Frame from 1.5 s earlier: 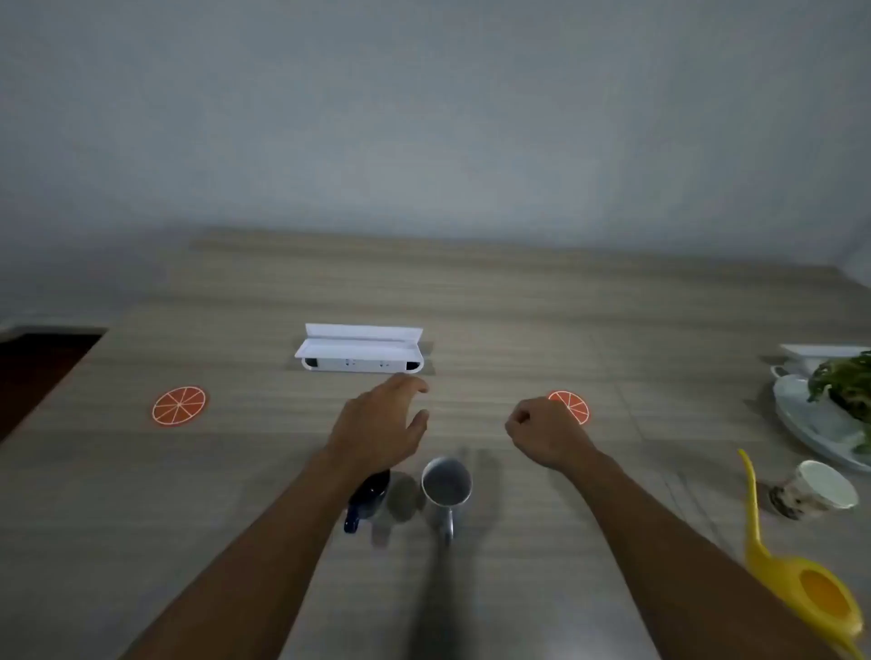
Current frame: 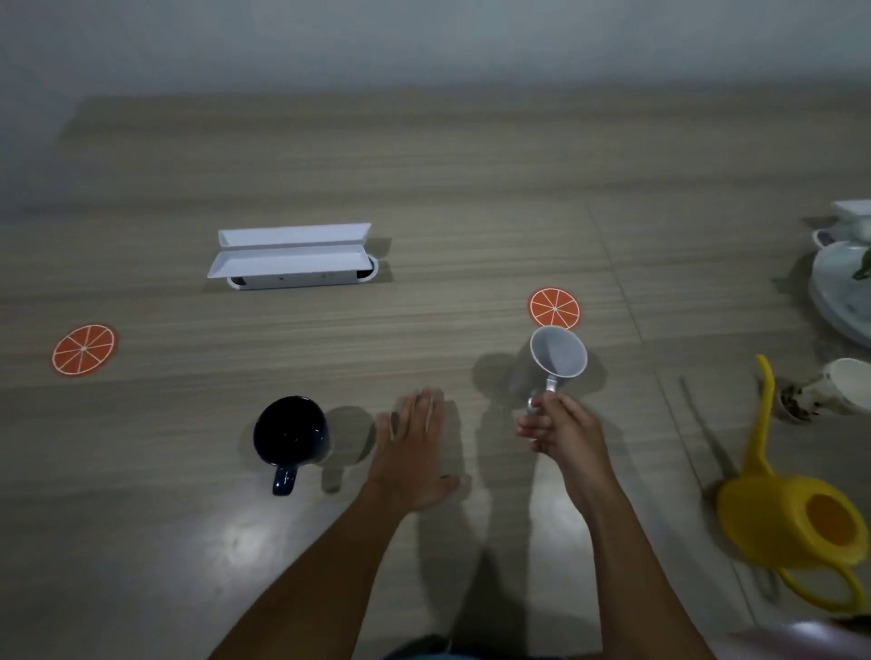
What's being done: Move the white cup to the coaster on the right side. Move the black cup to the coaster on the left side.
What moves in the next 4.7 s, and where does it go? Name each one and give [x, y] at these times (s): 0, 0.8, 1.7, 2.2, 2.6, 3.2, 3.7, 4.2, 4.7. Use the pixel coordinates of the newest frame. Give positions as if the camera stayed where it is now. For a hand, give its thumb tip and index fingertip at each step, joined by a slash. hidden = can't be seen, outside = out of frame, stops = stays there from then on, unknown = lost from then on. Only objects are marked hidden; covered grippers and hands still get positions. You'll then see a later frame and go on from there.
white mug: [555, 361] [577, 285] [570, 286] stops
glossy black mug: [293, 435] [293, 435] [293, 435] [293, 435] [293, 435] [293, 435] [278, 439] [113, 412] [34, 347]
left hand: [467, 473]/[438, 391] [490, 403]/[458, 357] [485, 403]/[457, 359] [486, 400]/[456, 356] [429, 486]/[420, 441] [279, 501]/[269, 480] [251, 478]/[269, 489] [89, 449]/[124, 459] [43, 382]/[46, 386]
right hand: [543, 397]/[527, 407] [582, 323]/[567, 326] [578, 318]/[564, 320] [561, 360]/[564, 347] [478, 460]/[486, 438] [387, 506]/[441, 460] [336, 540]/[366, 485] [211, 522]/[253, 450] [211, 525]/[255, 456]

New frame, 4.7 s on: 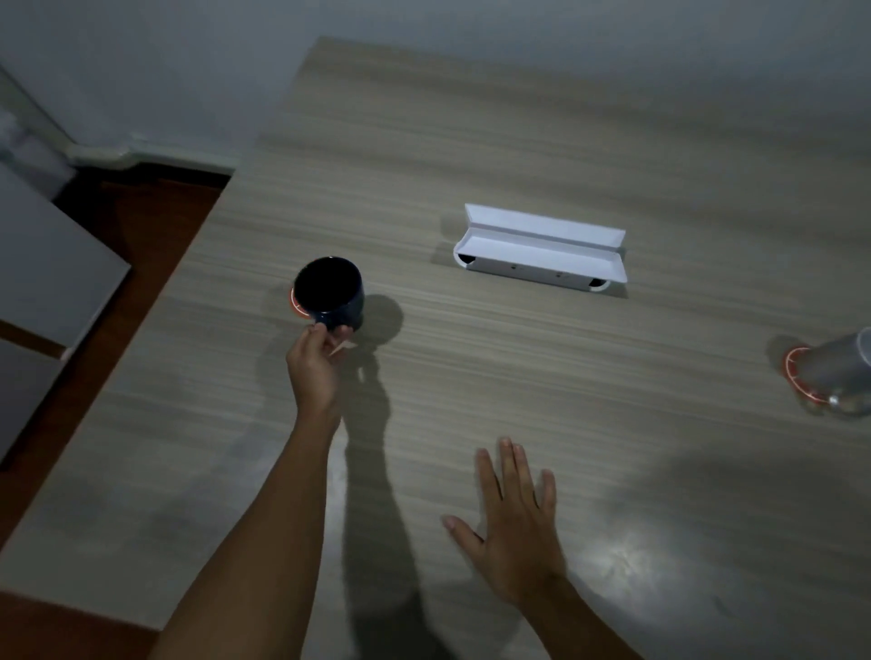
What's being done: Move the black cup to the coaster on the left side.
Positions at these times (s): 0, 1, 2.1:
glossy black mug: [331, 293] [306, 266] [342, 288]
left hand: [322, 327]/[334, 334] [297, 297]/[307, 299] [641, 559]/[614, 487]
right hand: [449, 516]/[482, 452] [449, 515]/[482, 456] [666, 564]/[688, 507]

